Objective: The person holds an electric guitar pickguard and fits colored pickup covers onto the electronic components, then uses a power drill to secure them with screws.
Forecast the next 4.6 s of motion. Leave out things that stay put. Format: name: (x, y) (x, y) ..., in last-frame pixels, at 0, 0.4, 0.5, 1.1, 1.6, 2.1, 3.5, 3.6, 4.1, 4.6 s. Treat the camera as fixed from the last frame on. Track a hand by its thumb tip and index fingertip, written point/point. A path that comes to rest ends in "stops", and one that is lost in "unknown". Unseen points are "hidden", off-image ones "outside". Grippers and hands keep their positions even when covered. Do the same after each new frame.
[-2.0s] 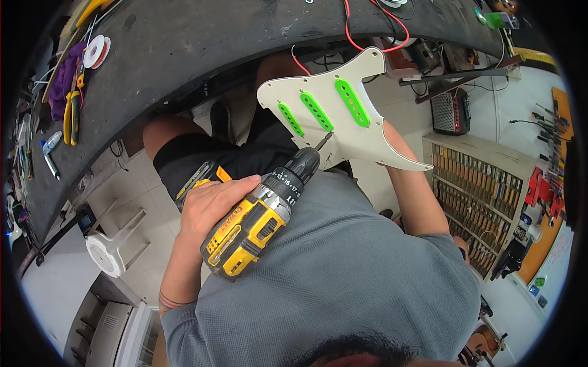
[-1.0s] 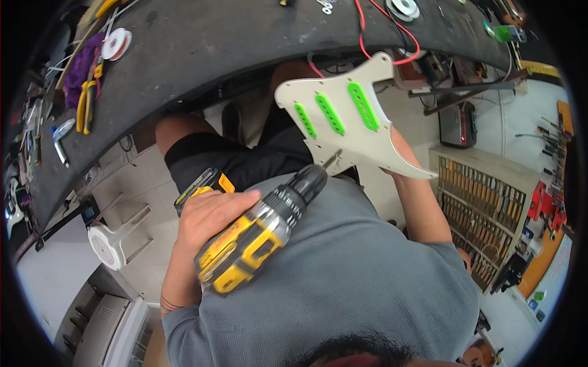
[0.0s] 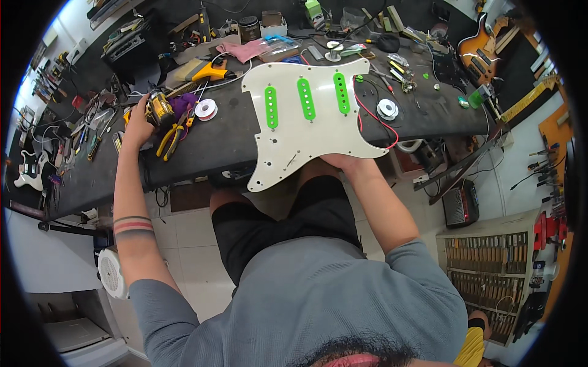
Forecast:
white guitar pickguard: (311, 119) (289, 102) (278, 104) (244, 155) (241, 155) (235, 148) (250, 167) (248, 169) (244, 162) (237, 170)
green pickup with red wire: (306, 99) (281, 87) (264, 93) (237, 152) (231, 153) (220, 142) (237, 166) (235, 167) (230, 161) (225, 169)
left hand: (150, 127)/(147, 94) (149, 128)/(142, 104) (162, 123)/(161, 106) (216, 162)/(226, 150) (211, 162)/(219, 151) (193, 157)/(205, 147) (208, 167)/(219, 156) (207, 170)/(218, 158) (204, 168)/(214, 155) (200, 179)/(209, 164)
right hand: (319, 112)/(304, 100) (301, 95)/(281, 80) (288, 103)/(269, 84) (286, 145)/(272, 127) (346, 200)/(347, 200) (335, 189)/(317, 183) (321, 159)/(317, 148) (324, 164)/(320, 152) (296, 177)/(286, 169) (272, 174)/(262, 160)

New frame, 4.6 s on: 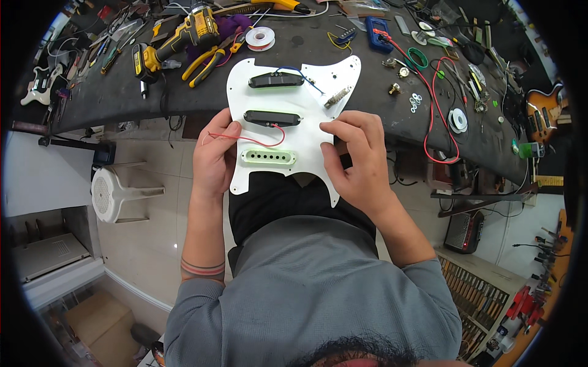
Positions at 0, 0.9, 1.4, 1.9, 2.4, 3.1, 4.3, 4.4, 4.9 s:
yellow and black cordless drill: (188, 34) (188, 34) (181, 25) (280, 181) (317, 219) (313, 222) (295, 214) (294, 214) (289, 213)
white guitar pickguard: (288, 124) (371, 236) (394, 208) (406, 210) (410, 217) (403, 216) (398, 219) stops
green pickup with red wire: (272, 118) (364, 220) (390, 196) (401, 200) (405, 207) (398, 206) stops
left hand: (235, 120)/(251, 105) (257, 130)/(263, 113) (176, 34)/(180, 11) (287, 195)/(291, 150) (321, 218)/(336, 192) (317, 222)/(329, 195) (297, 226)/(302, 188) (296, 223)/(301, 188) (293, 220)/(300, 190)
right hand: (329, 144)/(328, 126) (362, 207)/(357, 203) (400, 180)/(393, 177) (417, 185)/(409, 177) (418, 193)/(407, 185) (409, 192)/(398, 189) (405, 190)/(395, 185) (405, 190)/(398, 183) (407, 192)/(403, 188)

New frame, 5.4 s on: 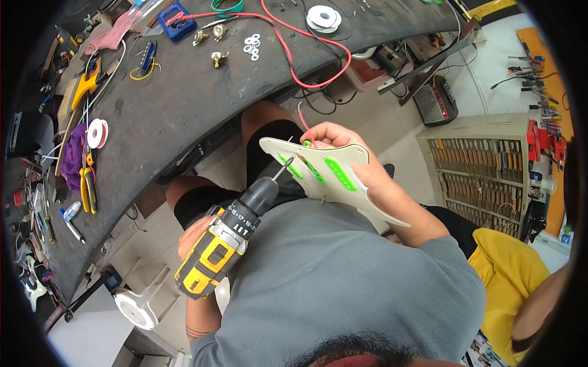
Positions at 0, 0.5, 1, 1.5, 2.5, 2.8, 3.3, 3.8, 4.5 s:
yellow and black cordless drill: (218, 250) (221, 249) (250, 249) (262, 242) (253, 241) (253, 242) (250, 242) stops
white guitar pickguard: (325, 177) (330, 175) (330, 152) (328, 152) (320, 148) (319, 149) stops
green pickup with red wire: (314, 168) (319, 168) (317, 145) (315, 144) (305, 142) stops
left hand: (233, 244)/(218, 224) (237, 246)/(219, 220) (259, 243)/(249, 214) (265, 231)/(262, 209) (260, 232)/(255, 206) (259, 232)/(256, 207) stops
right hand: (312, 143)/(303, 142) (316, 142)/(308, 136) (329, 120)/(311, 115) (325, 130)/(309, 114) (324, 140)/(313, 115) (322, 142)/(312, 117) (318, 147)/(309, 119) (318, 143)/(309, 117) (315, 143)/(307, 116)

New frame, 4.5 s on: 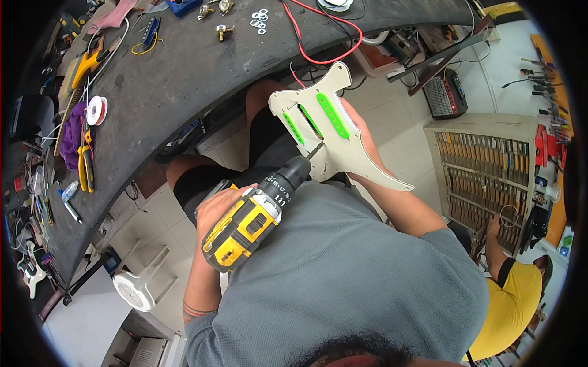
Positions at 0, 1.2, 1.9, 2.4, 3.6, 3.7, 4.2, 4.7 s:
yellow and black cordless drill: (248, 223) (134, 229) (134, 108) stops
white guitar pickguard: (324, 131) (323, 130) (283, 157) (284, 150) (274, 160) (276, 160) (280, 157) (296, 152)
green pickup with red wire: (311, 122) hidden (286, 126) (284, 122) (275, 132) (276, 132) (280, 129) (290, 126)
left hand: (257, 214)/(254, 185) (156, 205)/(130, 195) (287, 164)/(284, 146) (290, 157)/(288, 151) (278, 159)/(287, 163) (277, 155)/(289, 164) (288, 160)/(290, 155) (226, 154)/(223, 142)
right hand: (324, 121)/(317, 94) (320, 117)/(308, 94) (298, 134)/(286, 105) (292, 134)/(284, 105) (289, 151)/(273, 118) (290, 151)/(274, 118) (292, 145)/(277, 112) (300, 145)/(287, 110)

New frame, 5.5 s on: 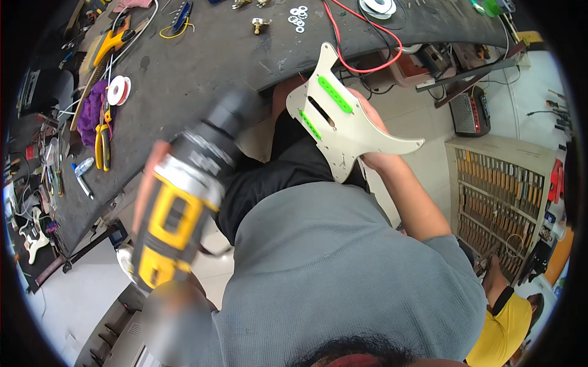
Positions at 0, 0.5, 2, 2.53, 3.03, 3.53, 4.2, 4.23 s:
yellow and black cordless drill: (182, 202) (258, 194) (251, 186) (251, 185) (252, 187) (209, 216) (159, 101) (159, 101)
left hand: (178, 200)/(158, 153) (261, 193)/(266, 155) (266, 196)/(264, 152) (266, 196)/(264, 151) (266, 194)/(264, 152) (220, 199)/(201, 160) (181, 134)/(178, 90) (211, 143)/(215, 106)

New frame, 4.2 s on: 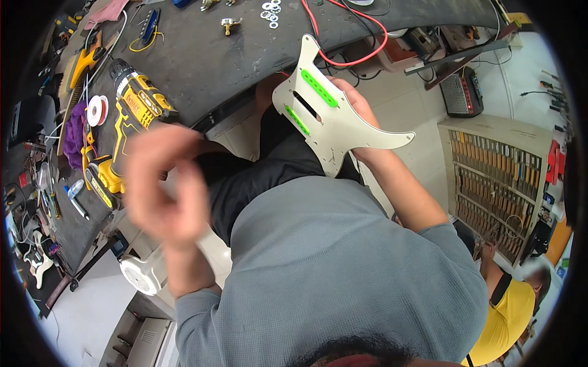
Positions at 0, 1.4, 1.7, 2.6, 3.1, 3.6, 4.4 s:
white guitar pickguard: (325, 113) (300, 147) (296, 146) (299, 148) (298, 149) (296, 151) (307, 157)
green pickup with red wire: hidden (325, 105) (330, 108) (354, 111) (348, 134) (342, 146) (347, 114)
left hand: (189, 159)/(187, 121) (289, 95)/(304, 87) (289, 97)/(303, 86) (298, 104)/(305, 89) (286, 99)/(303, 86) (288, 97)/(302, 84) (303, 106)/(310, 86)
right hand: (316, 102)/(314, 80) (323, 114)/(327, 93) (338, 112)/(330, 93) (353, 114)/(349, 105) (352, 136)/(357, 125) (347, 156)/(347, 145) (346, 120)/(348, 105)

